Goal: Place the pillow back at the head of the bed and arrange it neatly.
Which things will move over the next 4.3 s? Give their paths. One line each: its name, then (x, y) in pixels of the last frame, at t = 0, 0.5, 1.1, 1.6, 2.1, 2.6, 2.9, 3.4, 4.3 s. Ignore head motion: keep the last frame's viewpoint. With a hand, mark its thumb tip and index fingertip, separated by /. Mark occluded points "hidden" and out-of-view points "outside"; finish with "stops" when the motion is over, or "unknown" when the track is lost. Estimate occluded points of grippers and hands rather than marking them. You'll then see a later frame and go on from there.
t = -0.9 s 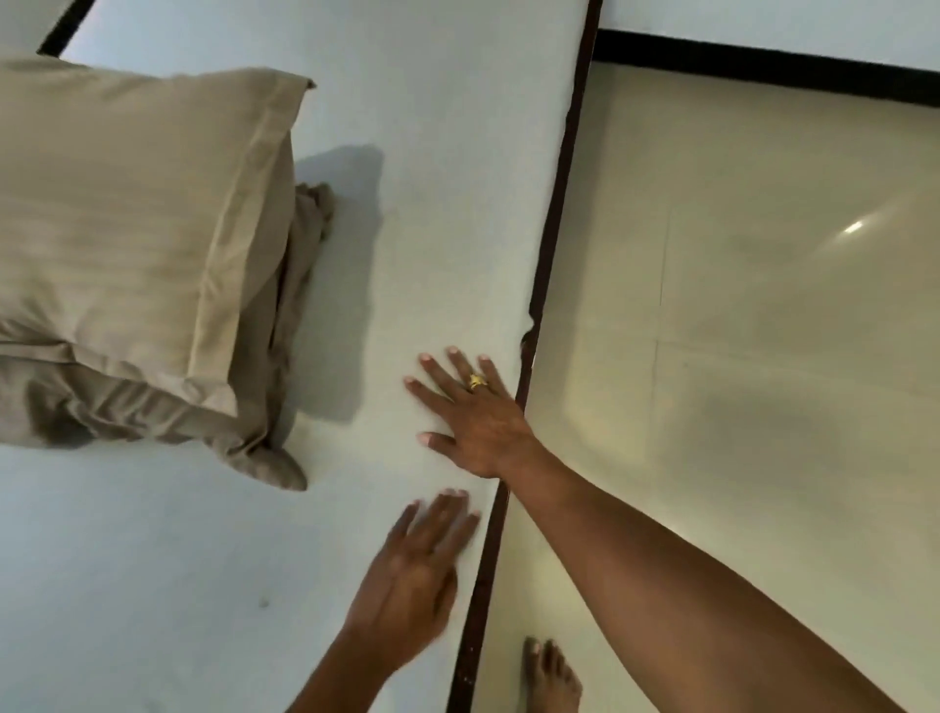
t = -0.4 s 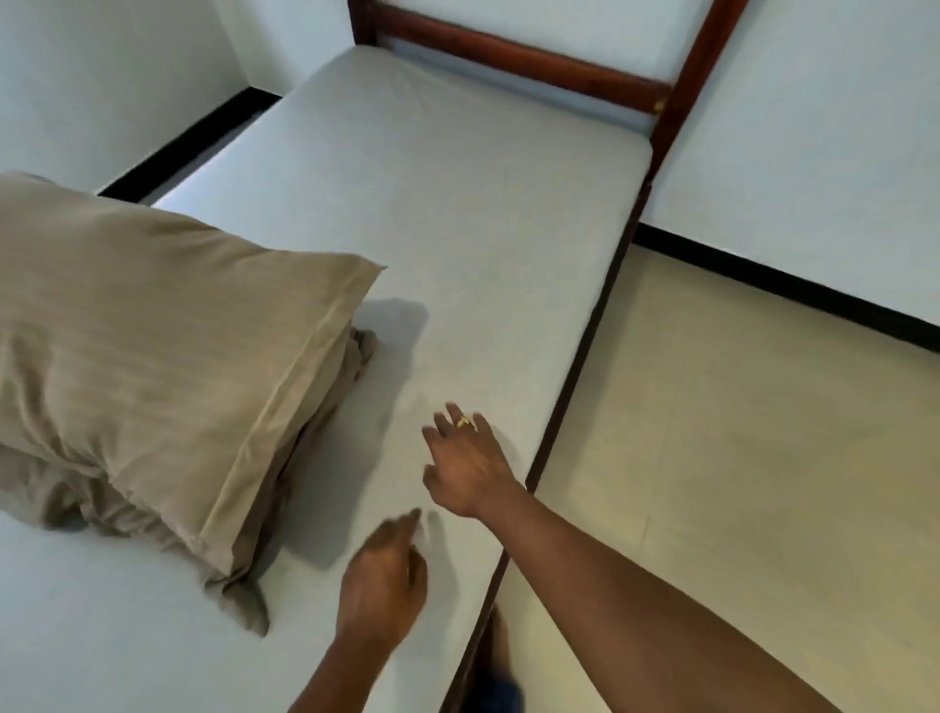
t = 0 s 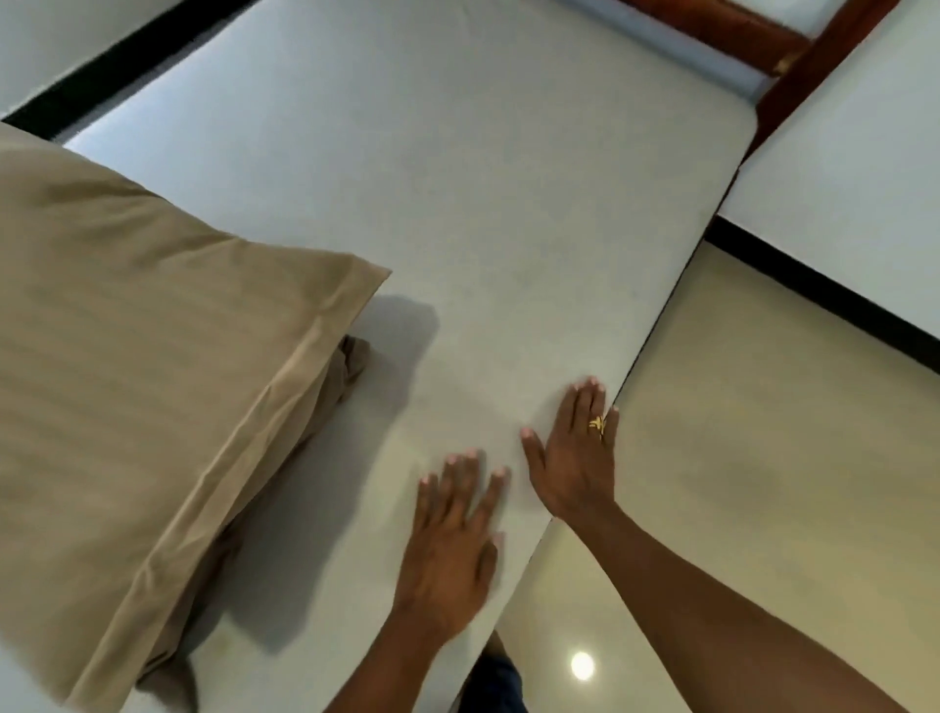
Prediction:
left hand: (499, 530)/(497, 468) (477, 419)/(465, 357) (443, 86)/(412, 67) (450, 39)/(424, 13) (479, 42)/(446, 21) (573, 65)/(536, 39) (658, 100)/(622, 74) (756, 173)/(732, 127) (696, 220)/(708, 199)
right hand: (530, 428)/(578, 390) (503, 307)/(516, 290) (490, 81)/(476, 49) outside outside (581, 35)/(591, 7) (672, 55)/(687, 46) (698, 101)/(706, 73) (725, 152)/(759, 159)

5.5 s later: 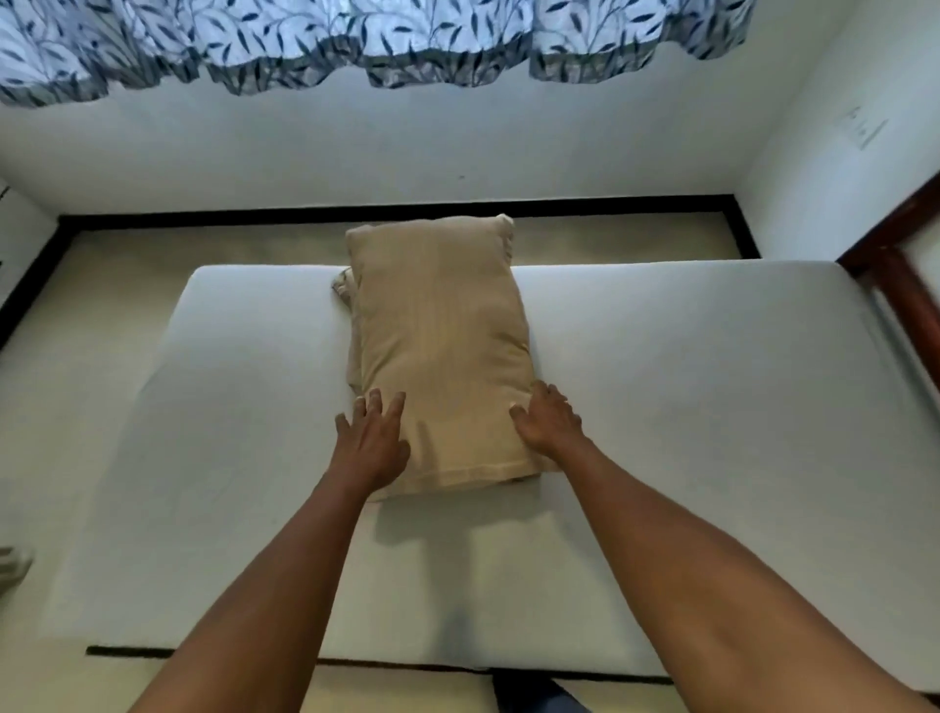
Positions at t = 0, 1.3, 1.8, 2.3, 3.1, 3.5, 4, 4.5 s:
smooth tan pillow with flanged edge: (441, 350) (460, 378) (779, 430) outside outside stops
wrinkled tan pillow: (351, 338) (351, 338) (351, 338) (351, 338) (351, 338) (351, 338) (427, 326) (390, 312)
left hand: (404, 441)/(397, 393) (361, 308)/(394, 327) (751, 403)/(730, 384) outside (834, 438)/(804, 410) (628, 395)/(608, 377) (385, 374)/(368, 363) (338, 339)/(364, 356)
right hand: (511, 407)/(538, 388) (517, 292)/(517, 295) outside outside (906, 475)/(929, 451) (685, 418)/(692, 395) (468, 347)/(494, 339) (467, 327)/(464, 332)

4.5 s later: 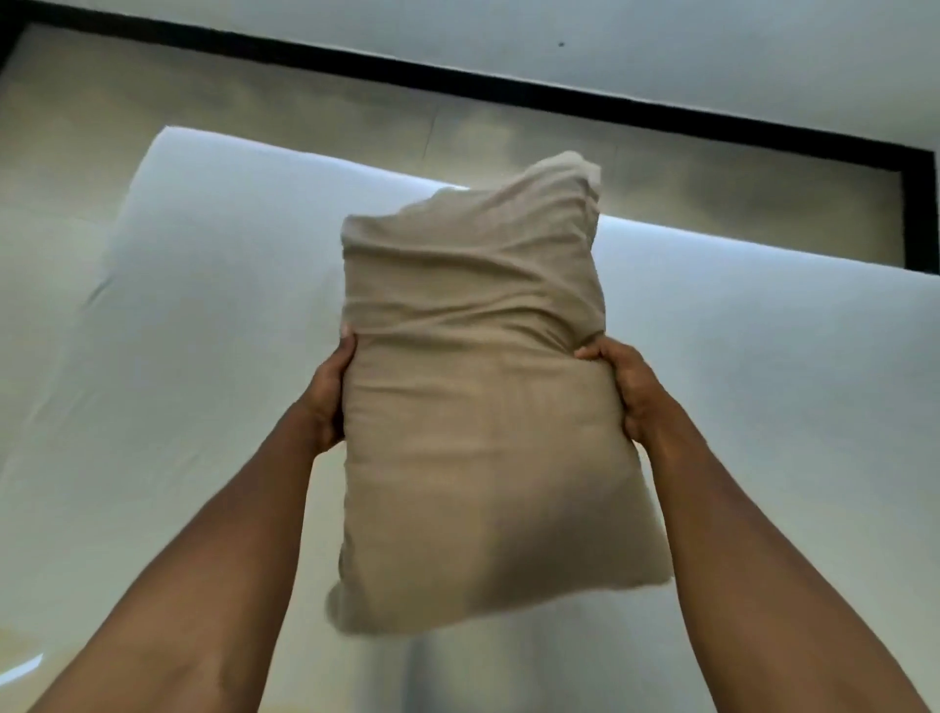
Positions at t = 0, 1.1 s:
wrinkled tan pillow: (477, 404) outside
left hand: (357, 329)/(393, 353) outside
right hand: (572, 360)/(564, 363) outside

